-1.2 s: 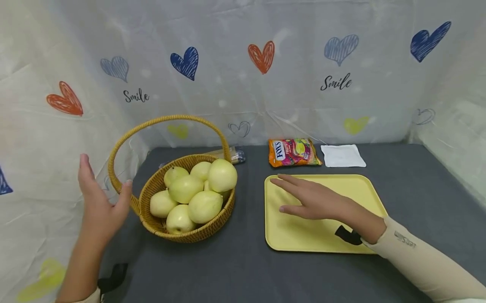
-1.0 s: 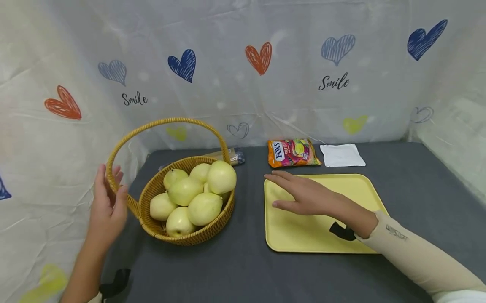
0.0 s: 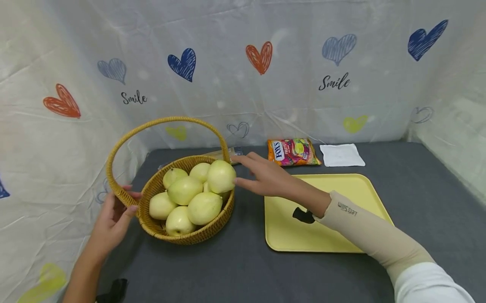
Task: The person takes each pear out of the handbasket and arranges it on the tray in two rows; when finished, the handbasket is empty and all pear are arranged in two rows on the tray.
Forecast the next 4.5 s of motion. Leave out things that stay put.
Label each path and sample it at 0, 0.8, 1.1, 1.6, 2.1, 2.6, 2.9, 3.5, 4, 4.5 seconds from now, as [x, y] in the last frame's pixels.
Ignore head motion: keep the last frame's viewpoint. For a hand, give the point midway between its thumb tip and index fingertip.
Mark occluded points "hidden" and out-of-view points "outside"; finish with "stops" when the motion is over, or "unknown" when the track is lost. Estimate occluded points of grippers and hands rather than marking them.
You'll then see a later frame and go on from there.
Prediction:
yellow-green pear: [221, 176] [219, 177] [221, 176] [227, 177] [258, 179] [278, 179] stops
right hand: [230, 171] [208, 170] [211, 172] [221, 174] [253, 178] [274, 177] [273, 178] [265, 176] [229, 190] [206, 209]

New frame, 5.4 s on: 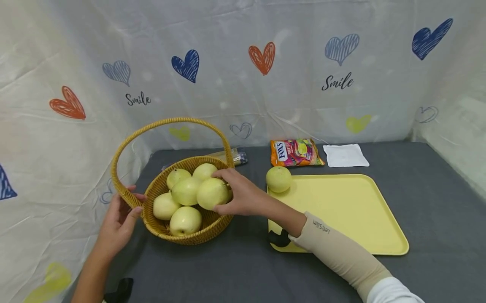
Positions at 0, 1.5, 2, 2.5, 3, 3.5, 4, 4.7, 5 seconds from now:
yellow-green pear: [213, 194] [242, 185] [262, 184] [287, 179] [306, 177] stops
right hand: [211, 192] [237, 183] [261, 182] [284, 177] [304, 173] [302, 176] [301, 175] [269, 173] [231, 180]

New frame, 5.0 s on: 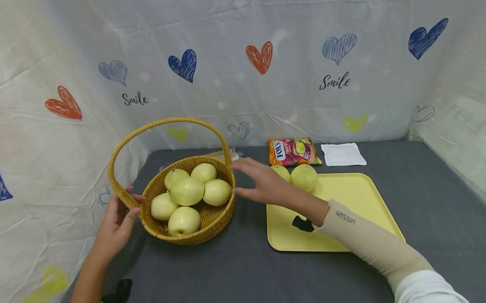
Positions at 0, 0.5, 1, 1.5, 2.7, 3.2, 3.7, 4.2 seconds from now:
yellow-green pear: [187, 191] [187, 191] [183, 191] [185, 191] [190, 184] [209, 177] [237, 181] [284, 182]
right hand: [229, 180] [185, 195] [182, 192] [183, 192] [187, 184] [207, 174] [237, 180] [283, 183]

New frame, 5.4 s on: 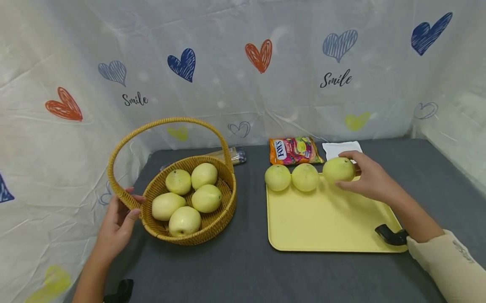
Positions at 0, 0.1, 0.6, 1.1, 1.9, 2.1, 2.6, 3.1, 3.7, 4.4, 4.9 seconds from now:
right hand: [336, 170] [335, 173] [331, 178] [331, 174] [323, 171] [308, 173] [238, 187] [205, 199] [198, 197] [198, 194] [201, 189]

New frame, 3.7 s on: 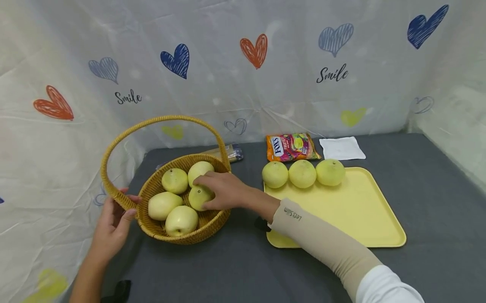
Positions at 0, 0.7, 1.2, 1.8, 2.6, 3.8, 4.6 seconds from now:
yellow-green pear: [201, 198] [201, 197] [203, 194] [220, 191] [294, 190] [362, 158] [359, 170]
right hand: [195, 196] [194, 193] [197, 188] [218, 186] [295, 184] [364, 151] [360, 162]

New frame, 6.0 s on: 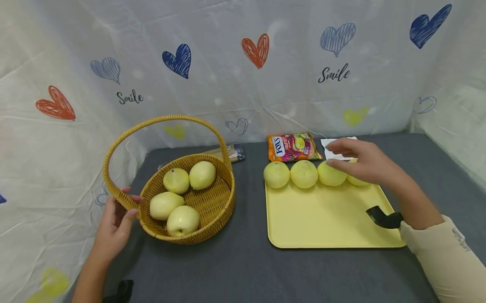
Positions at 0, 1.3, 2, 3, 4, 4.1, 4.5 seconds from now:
yellow-green pear: [202, 175] [202, 175] [200, 179] [198, 181] [229, 190] [235, 191] [260, 196]
right hand: [326, 157] [195, 183] [197, 181] [191, 179] [224, 182] [230, 183] [256, 189]

